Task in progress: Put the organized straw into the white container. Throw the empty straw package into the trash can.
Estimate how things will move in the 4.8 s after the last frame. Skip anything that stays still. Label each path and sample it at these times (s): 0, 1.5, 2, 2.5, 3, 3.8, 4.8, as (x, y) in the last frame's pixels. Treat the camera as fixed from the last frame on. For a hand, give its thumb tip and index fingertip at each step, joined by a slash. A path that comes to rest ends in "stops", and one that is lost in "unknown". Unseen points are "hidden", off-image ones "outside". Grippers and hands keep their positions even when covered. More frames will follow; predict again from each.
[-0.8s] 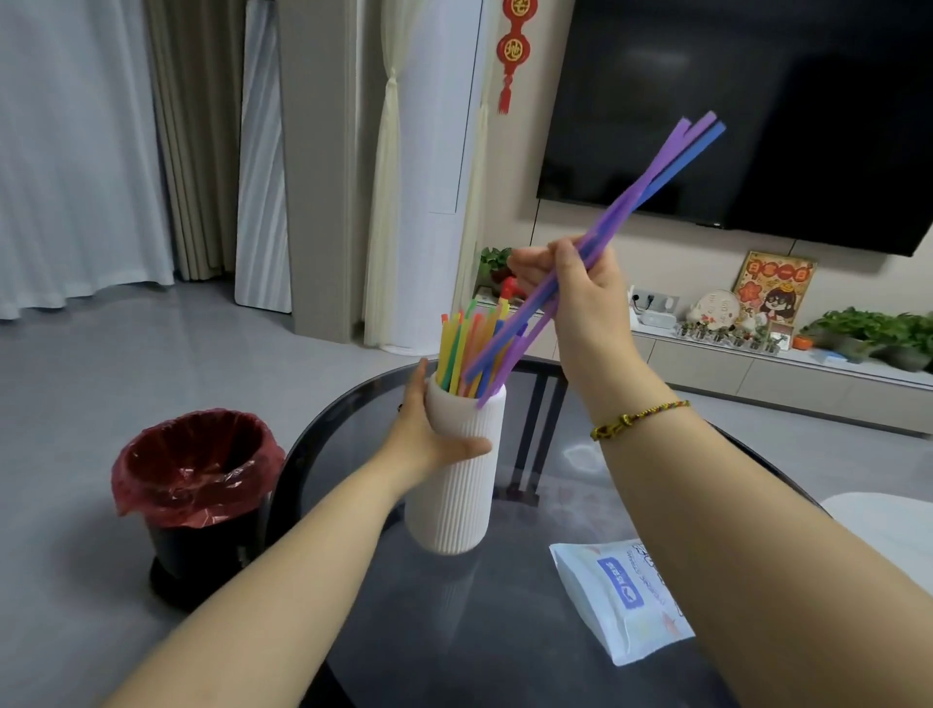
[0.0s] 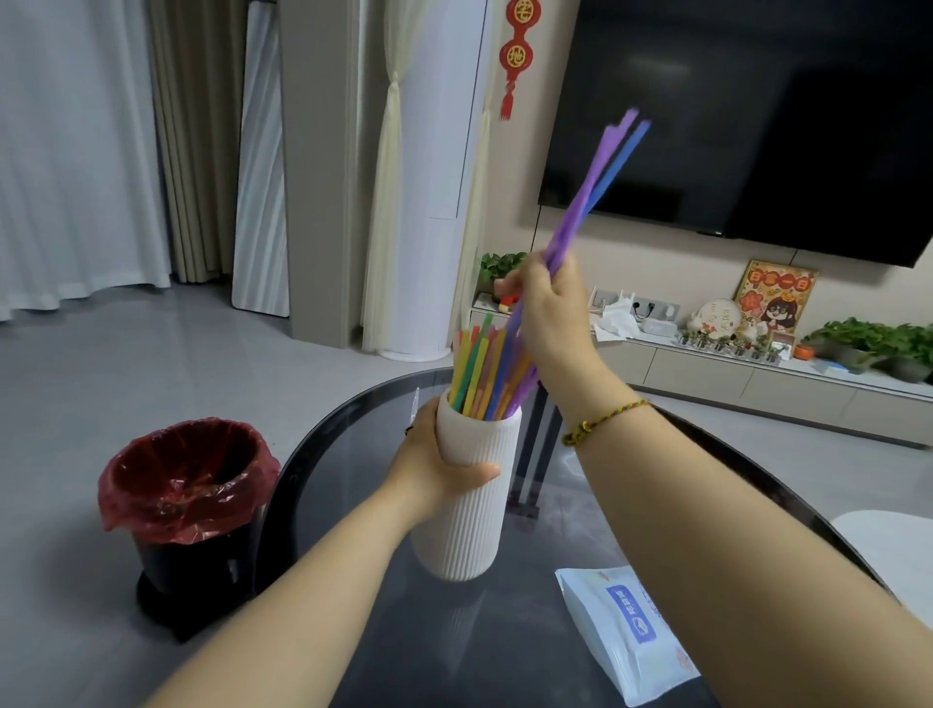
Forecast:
bunch of purple and blue straws: (563, 245) (491, 374) (493, 398) hidden hidden hidden hidden
light blue plastic straw package: (641, 620) (641, 620) (641, 620) (641, 620) (741, 623) (713, 610) (137, 519)
left hand: (499, 462)/(462, 392) (499, 466)/(467, 401) (499, 470)/(466, 403) (507, 458)/(459, 393) (498, 548)/(482, 525) (624, 626)/(625, 641) (147, 588)/(109, 566)
right hand: (531, 252)/(518, 263) (467, 259)/(456, 223) (454, 306)/(447, 252) (552, 353)/(553, 325) (649, 611)/(645, 580) (712, 652)/(763, 618) (284, 523)/(271, 549)

